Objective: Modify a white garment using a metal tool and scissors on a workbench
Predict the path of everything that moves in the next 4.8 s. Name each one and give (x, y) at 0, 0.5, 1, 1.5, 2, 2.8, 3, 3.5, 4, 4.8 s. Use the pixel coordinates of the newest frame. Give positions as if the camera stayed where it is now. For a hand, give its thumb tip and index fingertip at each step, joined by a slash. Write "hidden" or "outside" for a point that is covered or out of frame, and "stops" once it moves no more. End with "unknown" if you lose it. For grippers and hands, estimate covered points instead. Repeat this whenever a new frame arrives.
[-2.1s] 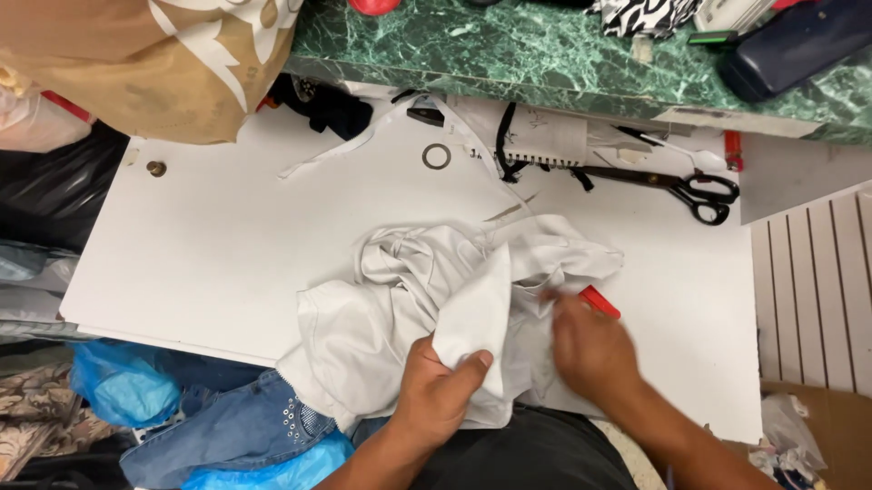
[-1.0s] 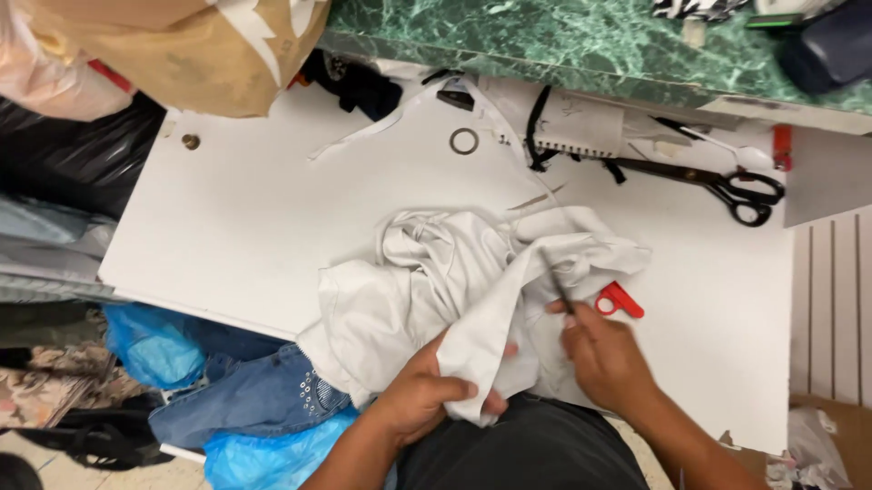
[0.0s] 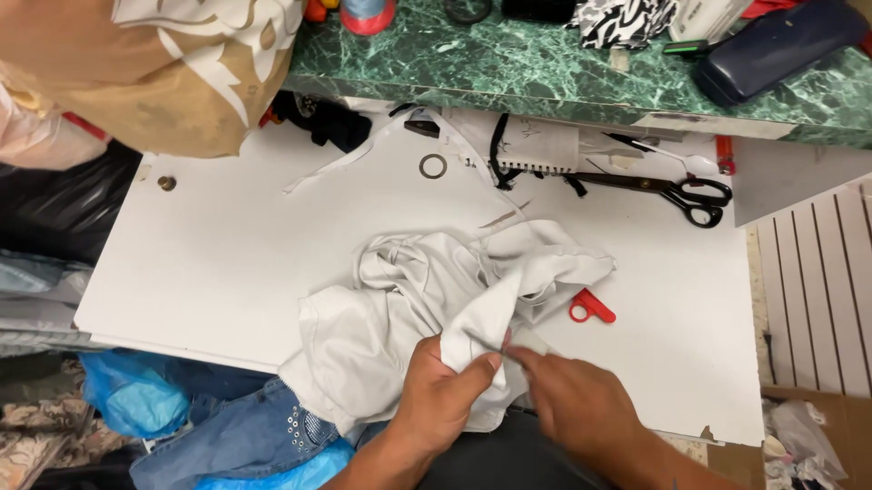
white garment: (439, 320) (443, 316) (458, 314) (462, 312) (465, 314) (463, 312) (462, 308) (459, 304) (463, 296) (453, 290)
thin dark metal blade tool: (493, 347) (554, 316) (557, 288) (600, 250) (572, 320) (564, 308) (540, 315) (546, 335) (535, 310) (527, 308)
left hand: (497, 357)/(509, 345) (482, 358)/(469, 374) (457, 395)/(484, 360) (465, 367)/(504, 385) (520, 350)/(524, 348) (526, 320)/(524, 307) (525, 309)/(526, 295) (507, 304)/(512, 295) (501, 282)/(512, 269) (449, 332)/(459, 325)
right hand: (534, 379)/(512, 350) (569, 345)/(566, 369) (563, 319)/(543, 315) (548, 286)/(586, 300) (612, 342)/(588, 367) (584, 334)/(571, 311) (557, 352)/(554, 330) (560, 348)/(544, 332) (557, 325)/(537, 310) (550, 245)/(558, 246)

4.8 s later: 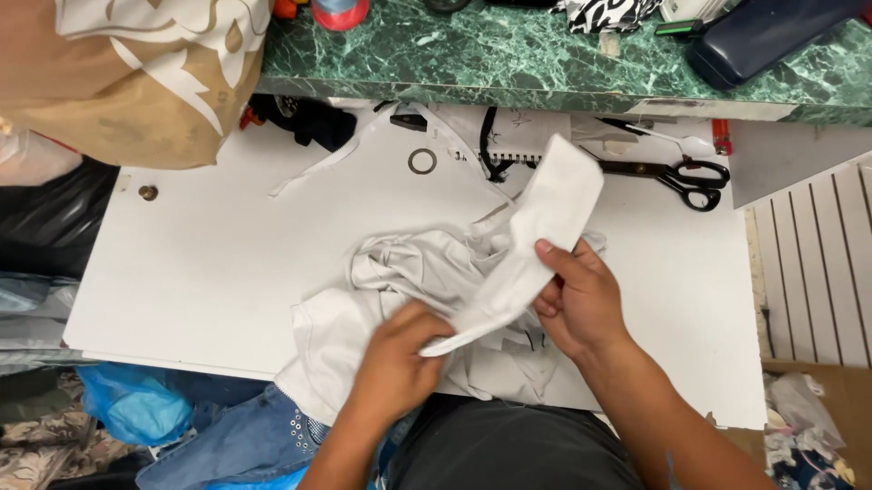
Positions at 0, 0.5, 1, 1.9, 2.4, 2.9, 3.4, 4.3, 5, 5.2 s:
white garment: (443, 299) (424, 310) (423, 320) (417, 331) (413, 327) (411, 329) (410, 325) (405, 314) (399, 328) (396, 325)
thin dark metal blade tool: (521, 311) (516, 309) (492, 355) (642, 350) (497, 332) (489, 368) (486, 353) (450, 389) (453, 357) (470, 349)
left hand: (441, 344)/(451, 336) (319, 328)/(317, 299) (392, 414)/(416, 386) (432, 354)/(439, 313) (478, 364)/(477, 346) (446, 356)/(436, 372) (449, 363)/(440, 339) (384, 347)/(390, 352) (384, 329)/(410, 328) (407, 339)/(422, 352)
right hand: (541, 247)/(549, 247) (500, 324)/(505, 342) (486, 378)/(472, 383) (568, 375)/(566, 384) (485, 349)/(481, 343) (465, 373)/(466, 382) (469, 396)/(475, 404) (439, 424)/(472, 432) (436, 367)/(431, 357) (513, 323)/(501, 311)

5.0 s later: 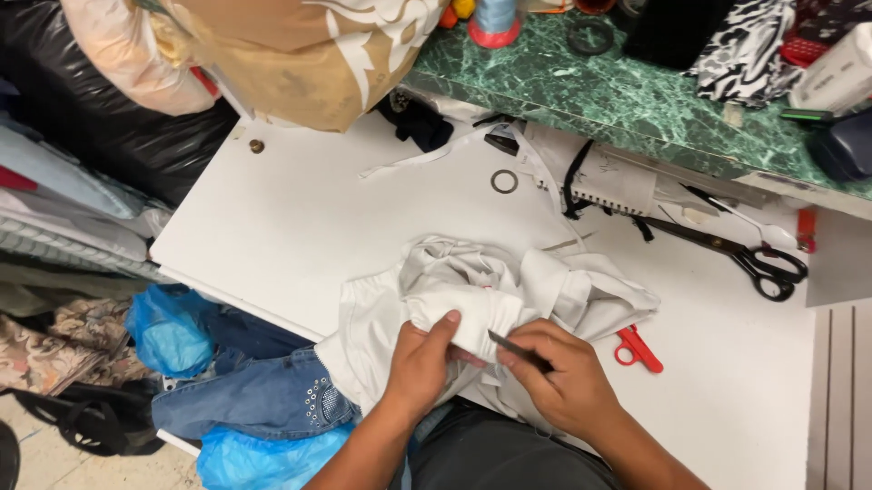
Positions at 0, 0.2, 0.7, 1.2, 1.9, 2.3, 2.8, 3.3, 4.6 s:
white garment: (470, 316) (468, 312) (490, 318) (492, 314) (485, 318) (489, 315) (484, 315) (488, 316) (493, 321)
thin dark metal blade tool: (522, 353) (538, 351) (577, 347) (581, 351) (618, 346) (644, 342) (727, 350) (616, 315) (623, 319)
left hand: (458, 312)/(478, 319) (476, 327)/(484, 344) (554, 322)/(583, 296) (553, 310)/(595, 288) (525, 319)/(560, 313) (548, 330)/(588, 307) (553, 334)/(586, 317) (558, 340)/(575, 332) (563, 342)/(583, 315)
right hand: (504, 357)/(500, 347) (584, 339)/(572, 326) (592, 384)/(581, 362) (589, 378)/(583, 360) (588, 344)/(584, 342) (590, 354)/(599, 337) (678, 393)/(677, 407) (580, 342)/(579, 345) (587, 348)/(593, 365)

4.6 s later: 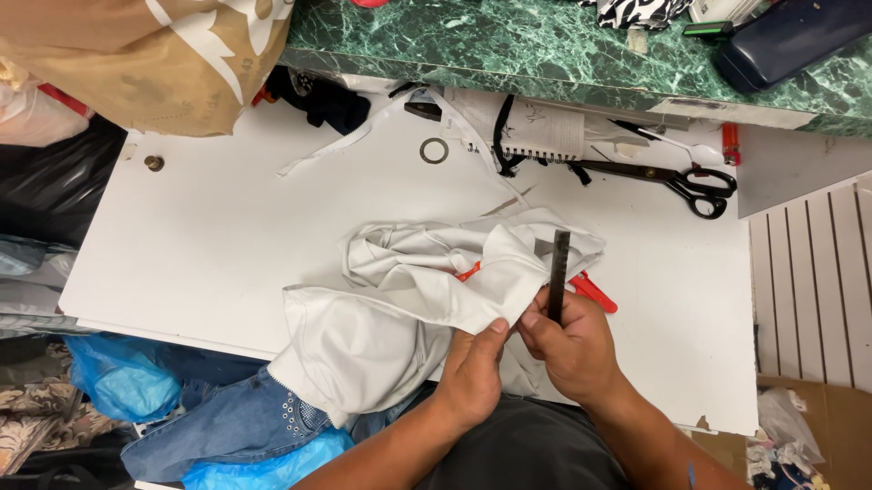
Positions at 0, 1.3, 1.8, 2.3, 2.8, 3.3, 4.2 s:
thin dark metal blade tool: (559, 279) (573, 288) (611, 278) (618, 296) (657, 282) (598, 321) (531, 331)
left hand: (501, 317)/(520, 283) (498, 320)/(501, 275) (486, 321)/(503, 278) (479, 324)/(488, 274) (479, 328)/(493, 283) (484, 329)/(493, 281) (491, 330)/(511, 332)
right hand: (529, 316)/(537, 332) (529, 315)/(529, 311) (549, 301)/(554, 291) (559, 310)/(570, 298) (606, 298)/(610, 304) (560, 313)/(576, 321) (537, 317)/(538, 319)

